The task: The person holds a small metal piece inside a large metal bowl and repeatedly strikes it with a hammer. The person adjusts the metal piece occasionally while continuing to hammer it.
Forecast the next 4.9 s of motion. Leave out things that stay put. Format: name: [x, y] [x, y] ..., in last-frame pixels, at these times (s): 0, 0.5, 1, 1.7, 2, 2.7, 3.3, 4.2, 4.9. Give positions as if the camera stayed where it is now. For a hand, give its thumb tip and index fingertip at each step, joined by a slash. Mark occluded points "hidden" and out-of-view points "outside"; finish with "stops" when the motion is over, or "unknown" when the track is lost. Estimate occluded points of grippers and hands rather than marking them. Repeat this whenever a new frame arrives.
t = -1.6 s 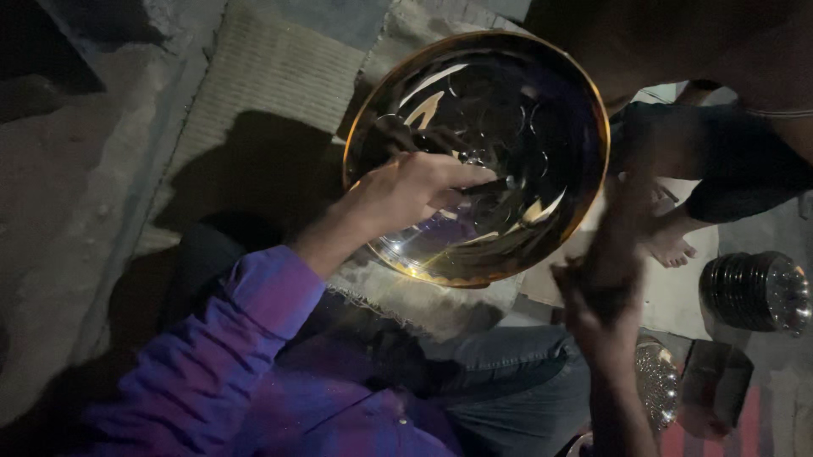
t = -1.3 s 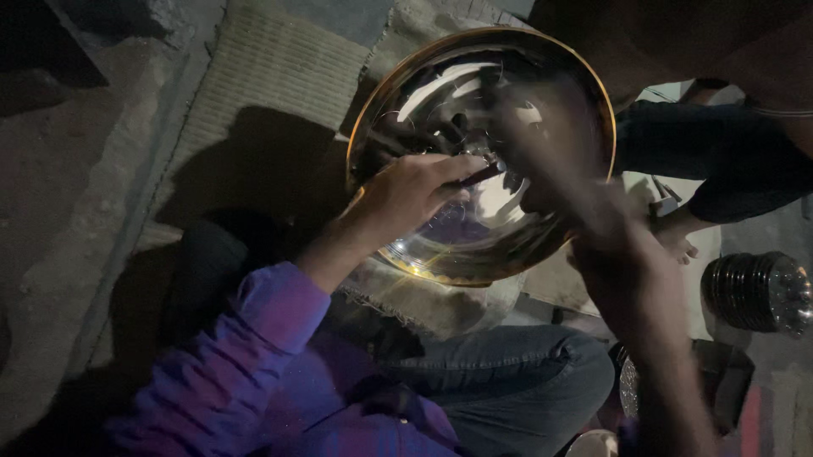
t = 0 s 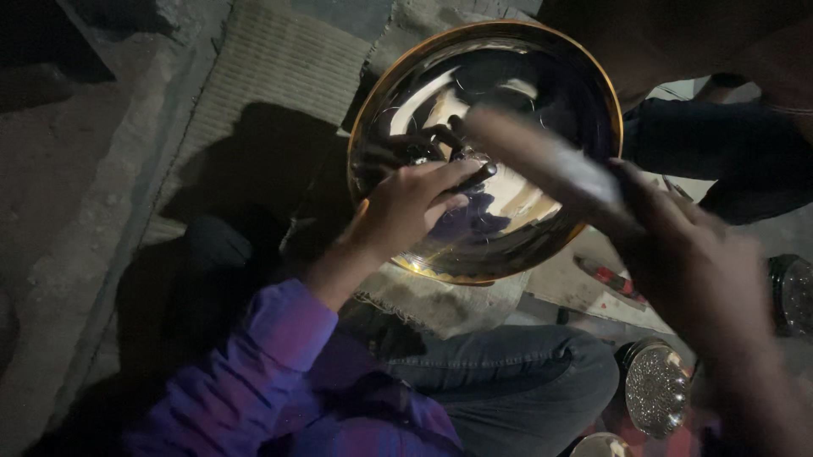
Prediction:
wooden mallet stick: [561, 175] [583, 244] [574, 298] [535, 224] [544, 182] [556, 151] [567, 180] [533, 343] [535, 312]
small dark metal punch: [474, 179] [491, 197] [497, 229] [458, 172] [458, 174] [442, 173] [380, 183] [531, 248] [531, 247]
left hand: [468, 198]/[483, 161] [474, 211]/[501, 183] [467, 220]/[503, 222] [461, 193]/[470, 153] [457, 194]/[466, 158] [447, 206]/[440, 166] [417, 191]/[397, 185] [491, 252]/[530, 240] [490, 250]/[533, 250]
right hand: [617, 227]/[622, 173] [581, 288]/[601, 255] [531, 315]/[575, 284] [568, 286]/[583, 241] [576, 250]/[593, 195] [601, 220]/[624, 147] [595, 249]/[637, 184] [487, 387]/[532, 358] [497, 364]/[547, 329]

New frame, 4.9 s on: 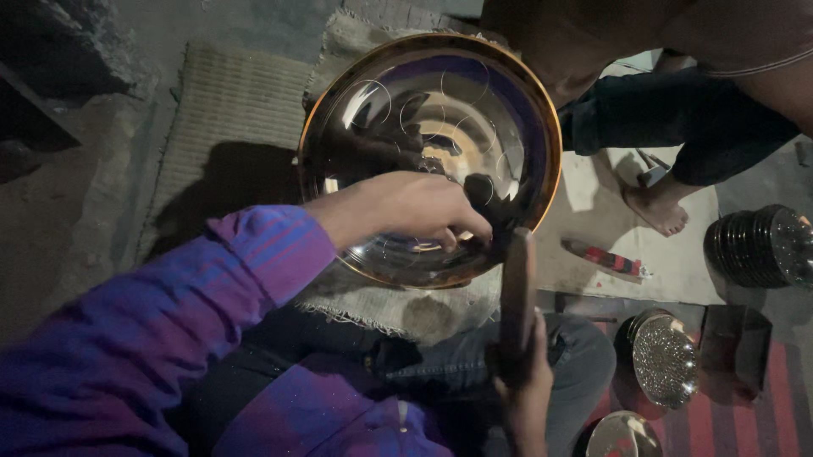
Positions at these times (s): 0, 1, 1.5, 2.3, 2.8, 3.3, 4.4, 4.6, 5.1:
wooden mallet stick: [517, 305] [518, 201] [518, 197] [525, 287] [594, 317] [573, 296] [497, 194] [513, 191] [543, 252]
small dark metal punch: [489, 245] [413, 205] [424, 206] [479, 243] [495, 242] [481, 227] [418, 213] [429, 210] [465, 221]
left hand: [451, 254]/[492, 248] [431, 218]/[417, 188] [444, 225]/[434, 181] [455, 251]/[497, 242] [468, 250]/[507, 238] [462, 235]/[492, 224] [442, 226]/[426, 201] [445, 230]/[437, 198] [468, 234]/[494, 219]
right hand: [488, 362]/[531, 320] [560, 263]/[568, 205] [584, 244]/[573, 189] [531, 338]/[560, 298] [525, 355]/[584, 327] [594, 298]/[573, 282] [586, 236]/[567, 171] [583, 233]/[568, 178] [583, 301]/[591, 254]

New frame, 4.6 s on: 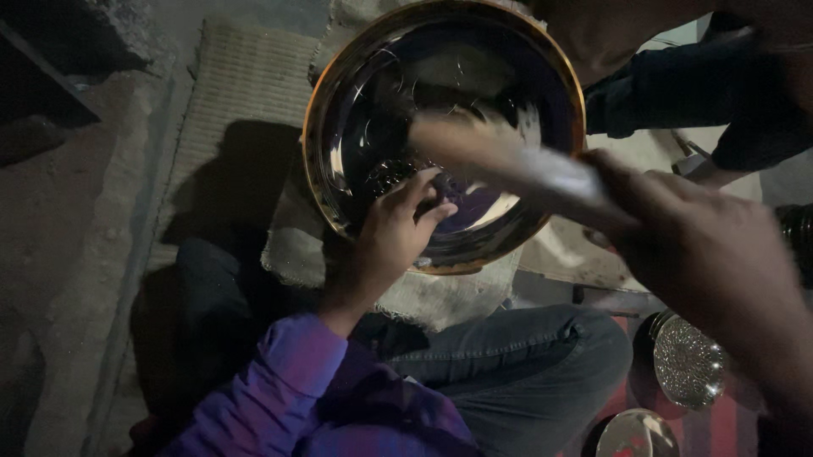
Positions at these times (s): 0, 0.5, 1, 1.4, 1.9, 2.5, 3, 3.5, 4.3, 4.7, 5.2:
wooden mallet stick: [523, 171] [557, 239] [542, 283] [568, 286] [558, 275] [578, 228] [564, 207] [516, 174] [578, 244] [582, 168] [543, 285]
small dark metal punch: [434, 190] [473, 204] [497, 232] [507, 222] [512, 233] [474, 189] [433, 193] [434, 193] [493, 206] [406, 188] [485, 219]
left hand: [451, 212]/[443, 177] [476, 217]/[503, 201] [465, 236]/[514, 233] [479, 234]/[521, 215] [477, 238]/[522, 226] [468, 211]/[485, 177] [452, 207]/[438, 179] [456, 209]/[445, 179] [474, 209]/[497, 201] [414, 217]/[418, 175] [458, 231]/[494, 211]
right hand: [599, 219]/[584, 158] [597, 293]/[609, 243] [536, 327]/[570, 293] [525, 335]/[578, 302] [532, 326]/[578, 293] [593, 288]/[620, 240] [643, 246]/[602, 192] [631, 233]/[596, 160] [588, 299]/[620, 248] [526, 236]/[576, 193] [519, 354]/[550, 306]

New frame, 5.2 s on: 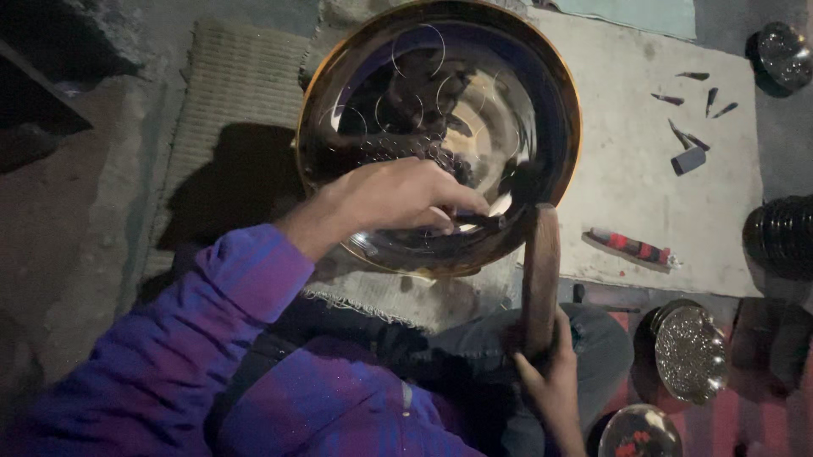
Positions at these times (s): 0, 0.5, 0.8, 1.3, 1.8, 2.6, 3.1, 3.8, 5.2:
wooden mallet stick: [541, 286] [606, 266] [559, 236] [523, 199] [509, 167] [536, 206] [597, 235] [553, 280] [620, 247]
small dark metal punch: [480, 221] [480, 217] [451, 192] [407, 190] [394, 195] [429, 185] [460, 208] [480, 222] [477, 201]
left hand: [453, 234]/[489, 213] [445, 227]/[483, 210] [440, 213]/[471, 187] [423, 202]/[416, 174] [421, 206]/[402, 183] [446, 211]/[470, 192] [456, 223]/[494, 196] [450, 235]/[495, 213] [454, 214]/[496, 186]
right hand: [518, 355]/[548, 306] [541, 306]/[594, 275] [576, 289]/[598, 249] [585, 247]/[581, 191] [601, 208]/[580, 158] [611, 261]/[602, 204] [577, 288]/[620, 237] [538, 354]/[573, 301] [557, 303]/[617, 259]

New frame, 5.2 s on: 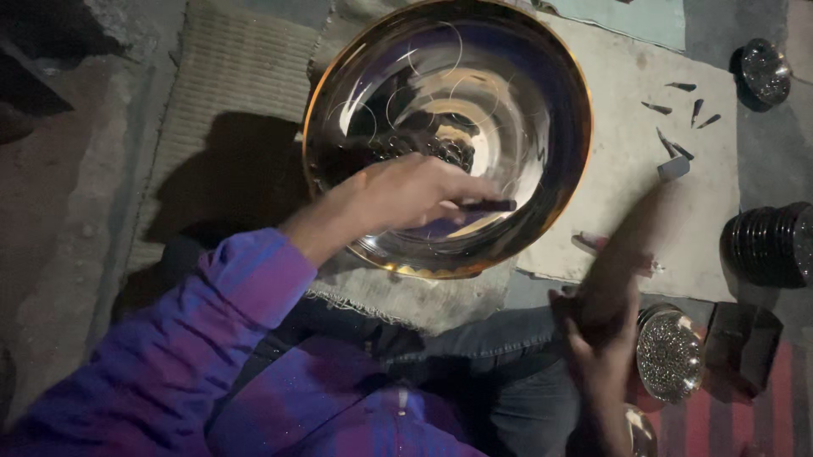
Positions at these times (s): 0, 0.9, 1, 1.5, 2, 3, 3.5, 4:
wooden mallet stick: [625, 256] [537, 186] [543, 181] [504, 185] [512, 176] [612, 228] [582, 276] [559, 257]
small dark metal punch: [489, 206] [416, 191] [411, 195] [406, 207] [421, 198] [474, 198] [498, 206] [496, 214]
left hand: [465, 219]/[509, 192] [430, 206]/[422, 186] [430, 203]/[418, 181] [434, 207]/[412, 178] [442, 208]/[433, 165] [449, 217]/[501, 183] [477, 220]/[520, 198] [470, 210]/[514, 204]
right hand: [560, 309]/[621, 268] [629, 246]/[616, 186] [625, 237]/[611, 179] [634, 208]/[588, 148] [620, 202]/[596, 153] [603, 272]/[646, 219] [551, 343]/[591, 290] [552, 318]/[591, 280]

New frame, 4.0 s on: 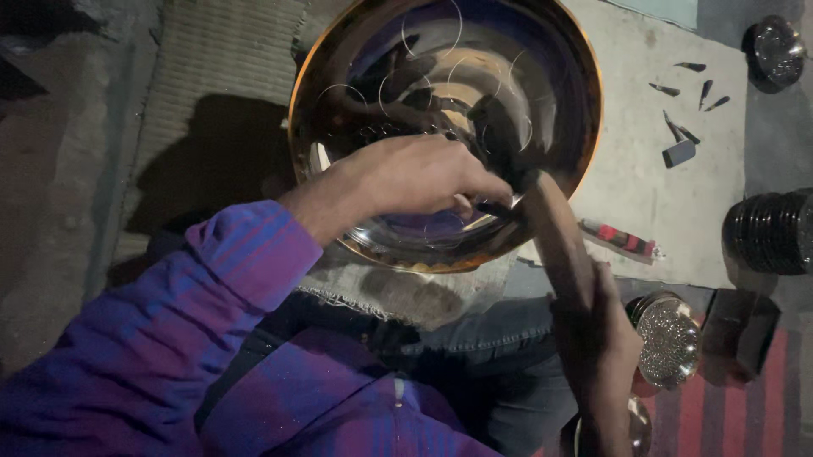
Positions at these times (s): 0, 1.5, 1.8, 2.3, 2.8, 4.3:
wooden mallet stick: [561, 251] [529, 153] [494, 174] [564, 184] [568, 269] [557, 275]
small dark metal punch: [497, 209] [409, 182] [404, 201] [446, 174] [501, 206] [502, 203]
left hand: [469, 205]/[516, 199] [435, 189]/[419, 170] [436, 195]/[418, 168] [463, 194]/[456, 166] [472, 216]/[514, 194] [470, 209]/[517, 195]
right hand: [553, 314]/[595, 276] [647, 192]/[613, 130] [631, 208]/[595, 135] [656, 237]/[646, 183] [542, 343]/[573, 297] [530, 312]/[589, 297]

